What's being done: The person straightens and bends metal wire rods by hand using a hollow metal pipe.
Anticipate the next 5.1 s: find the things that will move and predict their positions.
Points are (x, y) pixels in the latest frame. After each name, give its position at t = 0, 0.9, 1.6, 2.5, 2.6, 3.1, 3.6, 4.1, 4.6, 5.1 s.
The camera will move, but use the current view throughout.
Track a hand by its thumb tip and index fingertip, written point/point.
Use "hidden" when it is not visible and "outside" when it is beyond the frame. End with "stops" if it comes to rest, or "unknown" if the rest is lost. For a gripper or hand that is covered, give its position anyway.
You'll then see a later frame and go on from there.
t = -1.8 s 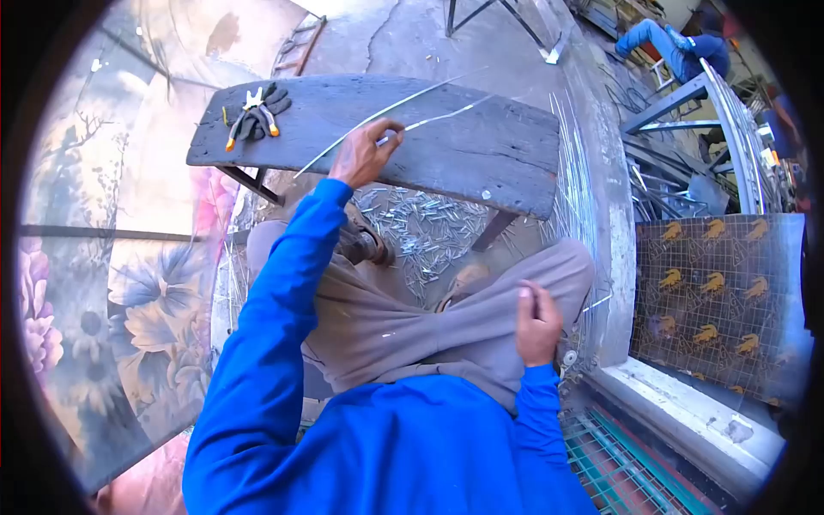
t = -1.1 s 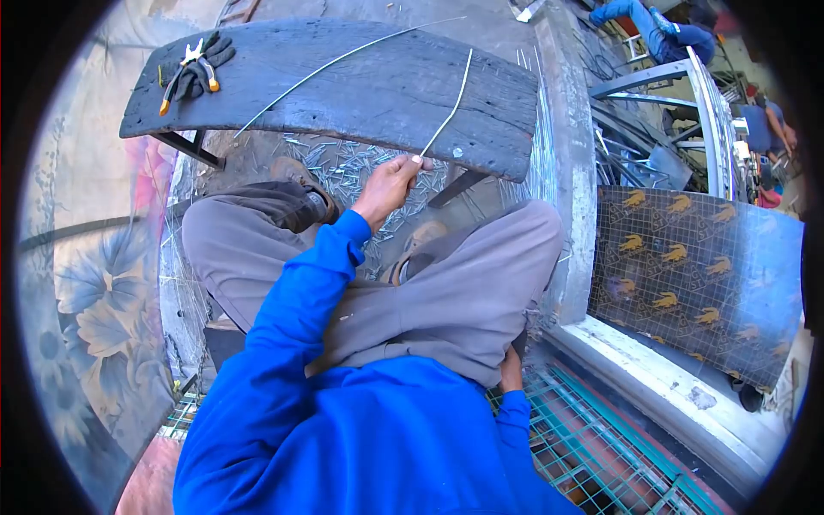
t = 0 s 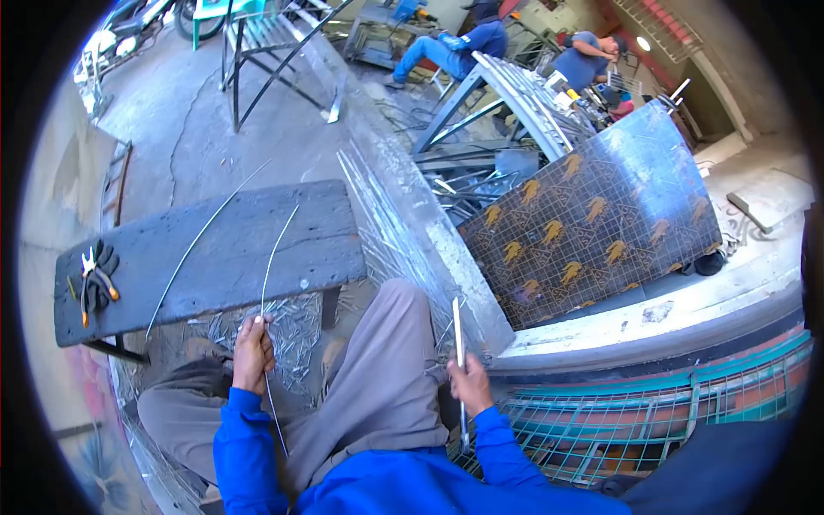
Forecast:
thin metal wire rod: (263, 301) (253, 286) (254, 273) (267, 292) (263, 294) (258, 296) (258, 293) (259, 288) (256, 282) (245, 315)
hollow shiny metal pipe: (461, 363) (300, 284) (308, 281) (315, 280) (313, 269) (302, 265) (288, 257) (290, 259) (289, 280) (304, 273)
left hand: (258, 317)/(271, 322) (249, 310)/(252, 310) (247, 288)/(250, 309) (259, 315)/(263, 327) (256, 318)/(259, 334) (252, 318)/(256, 335) (251, 313)/(255, 333) (251, 309)/(257, 325) (248, 304)/(253, 322) (233, 339)/(233, 343)
right hand: (450, 361)/(449, 362) (332, 321)/(337, 316) (339, 333)/(340, 327) (340, 329)/(341, 327) (338, 323)/(339, 316) (331, 319)/(335, 317) (320, 313)/(322, 300) (318, 319)/(318, 307) (314, 318)/(321, 321) (324, 314)/(329, 330)

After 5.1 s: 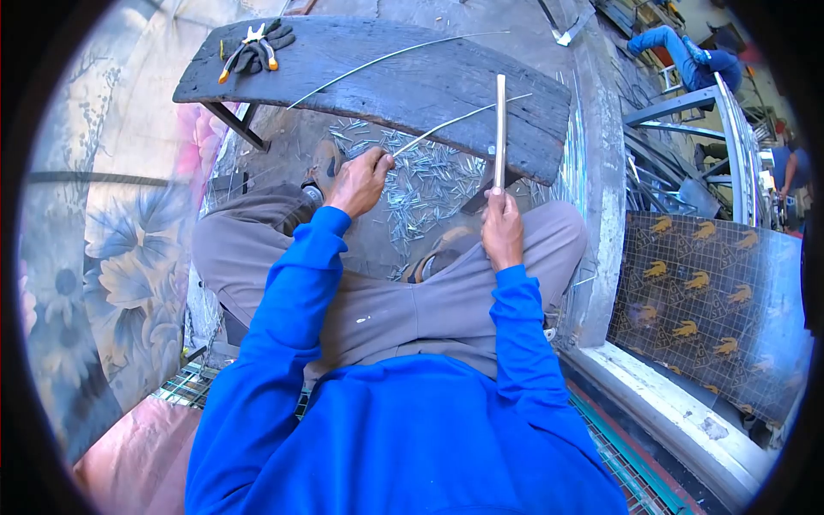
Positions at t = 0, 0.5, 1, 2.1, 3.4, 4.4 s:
thin metal wire rod: (417, 140) (418, 138) (408, 138) (391, 134) (391, 138) (426, 143)
hollow shiny metal pipe: (500, 142) (493, 137) (517, 127) (514, 122) (515, 118) (509, 154)
left hand: (389, 155)/(384, 160) (397, 148)/(388, 150) (392, 142)/(386, 145) (375, 139)/(372, 139) (376, 148)/(372, 147) (404, 158)/(402, 178)
right hand: (496, 190)/(486, 209) (498, 196)/(498, 202) (504, 200)/(499, 204) (500, 196)/(496, 195) (496, 189)/(490, 193) (506, 204)/(490, 216)

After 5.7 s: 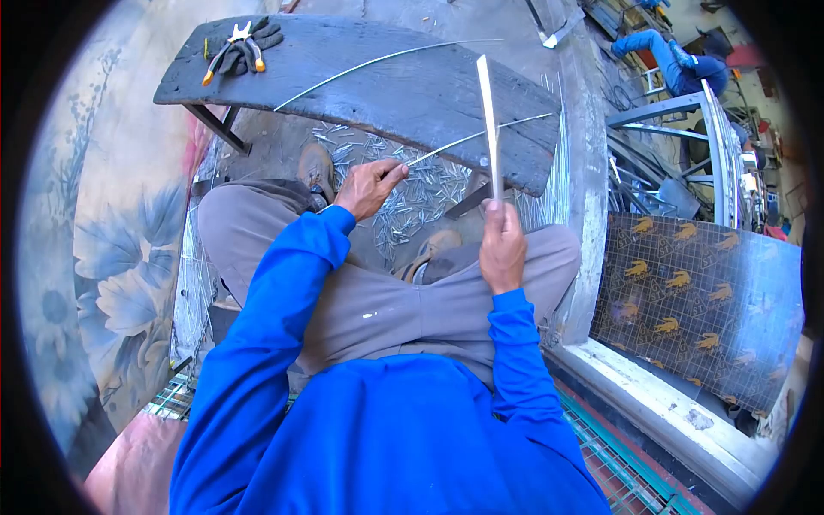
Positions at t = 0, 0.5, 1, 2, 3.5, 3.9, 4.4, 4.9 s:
thin metal wire rod: (431, 153) (430, 155) (422, 153) (415, 157) (411, 146) (413, 146) (409, 145) (452, 142)
hollow shiny metal pipe: (492, 139) (534, 124) (492, 149) (526, 139) (510, 138) (501, 151) (510, 152) (545, 128)
left hand: (404, 169)/(401, 173) (399, 170)/(394, 175) (392, 172)/(379, 186) (386, 176)/(375, 185) (368, 168)/(361, 184) (367, 168)/(358, 187) (370, 164)/(363, 179) (429, 157)/(417, 167)
right hand: (495, 204)/(491, 213) (516, 201)/(505, 206) (496, 205)/(491, 212) (499, 211)/(492, 218) (499, 200)/(495, 213) (498, 208)/(495, 218) (506, 196)/(496, 211) (517, 206)/(513, 209)

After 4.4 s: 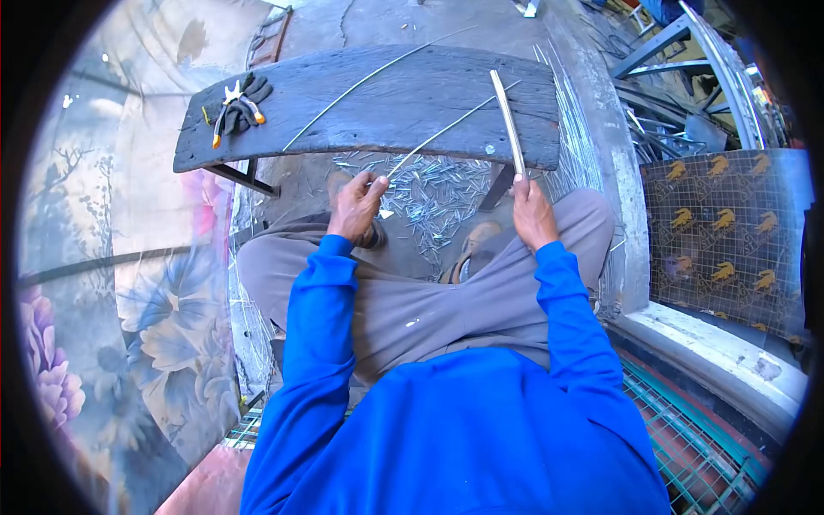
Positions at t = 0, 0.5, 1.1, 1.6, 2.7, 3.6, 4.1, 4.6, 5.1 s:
thin metal wire rod: (415, 152) (453, 137) (450, 137) (441, 148) (450, 137) (457, 130) (460, 126) (451, 142) (455, 134)
hollow shiny metal pipe: (511, 131) (526, 97) (481, 148) (494, 128) (483, 148) (491, 130) (477, 121) (472, 146) (477, 133)
left hand: (383, 179)/(382, 194) (434, 158)/(428, 170) (426, 162)/(422, 174) (412, 180)/(414, 196) (427, 168)/(428, 183) (437, 157)/(438, 176) (441, 151)/(447, 169) (429, 177)/(435, 187) (434, 170)/(436, 181)
right hand: (519, 175)/(517, 193) (522, 182)/(523, 186) (495, 200)/(505, 212) (503, 188)/(504, 202) (493, 201)/(498, 214) (499, 198)/(499, 213) (491, 191)/(498, 206) (486, 200)/(497, 213) (493, 195)/(499, 212)

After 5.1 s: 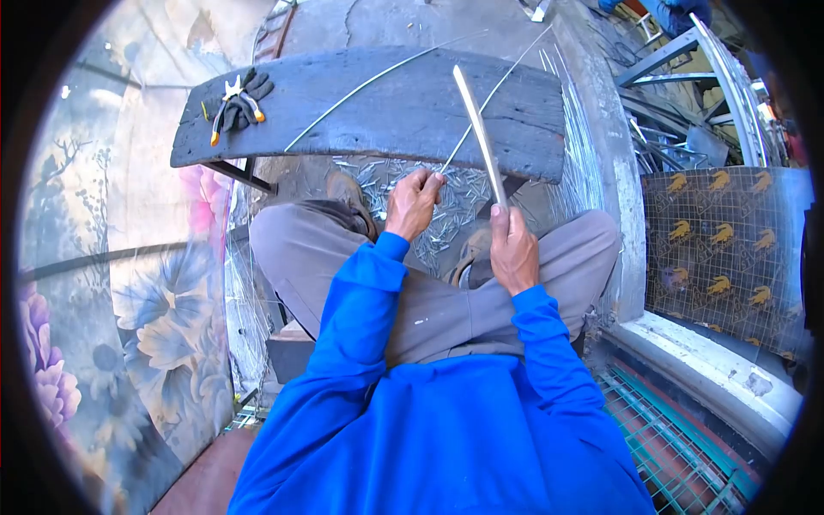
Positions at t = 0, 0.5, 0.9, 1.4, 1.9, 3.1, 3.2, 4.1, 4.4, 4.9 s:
thin metal wire rod: (461, 142) (456, 144) (457, 143) (467, 140) (539, 143) (459, 156) (458, 156) (456, 148) (461, 147) (463, 149)
hollow shiny metal pipe: (484, 143) (477, 158) (474, 153) (485, 157) (537, 159) (509, 143) (523, 123) (510, 115) (505, 116) (480, 148)
left hand: (438, 179)/(439, 189) (440, 179)/(437, 191) (447, 168)/(444, 177) (453, 173)/(452, 187) (536, 178)/(537, 201) (413, 218)/(417, 226) (412, 217)/(413, 231) (400, 219)/(399, 238) (409, 216)/(408, 235) (415, 211)/(413, 232)
right hand: (498, 208)/(501, 224) (489, 214)/(498, 227) (494, 205)/(502, 217) (496, 217)/(499, 231) (528, 210)/(515, 225) (512, 197)/(503, 217) (521, 189)/(510, 206) (514, 187)/(512, 203) (513, 186)/(513, 201) (495, 201)/(498, 220)

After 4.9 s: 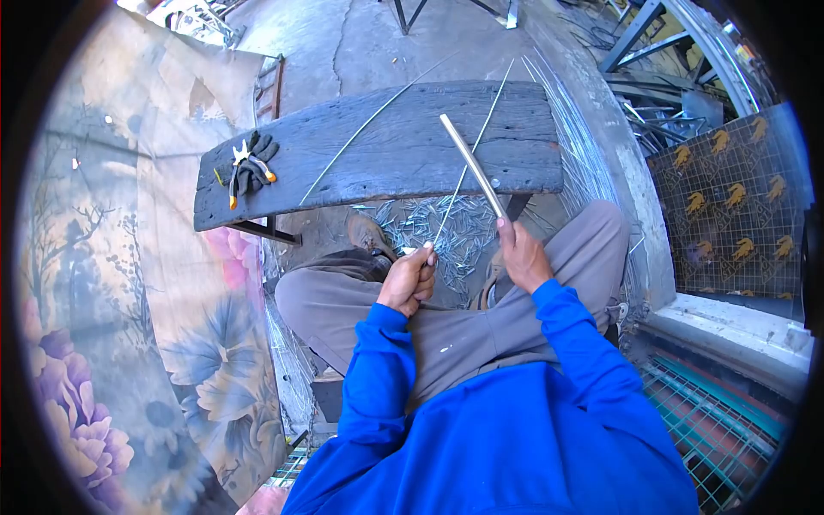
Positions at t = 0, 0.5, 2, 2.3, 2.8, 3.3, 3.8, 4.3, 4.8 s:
hollow shiny metal pipe: (478, 173) (475, 163) (472, 161) (474, 169) (504, 145) (499, 141) (496, 154) (489, 152) (502, 143)
left hand: (428, 244)/(429, 263) (436, 227)/(436, 243) (434, 224)/(437, 240) (434, 234)/(442, 248) (433, 231)/(443, 244) (433, 239)/(439, 257) (432, 245)/(438, 262) stops
right hand: (500, 220)/(509, 237) (503, 224)/(508, 233) (501, 212)/(513, 225) (500, 217)/(509, 233) (525, 211)/(521, 230) (518, 215)/(520, 227) (509, 225)/(515, 235) (510, 212)/(515, 228) (511, 223)/(515, 237)

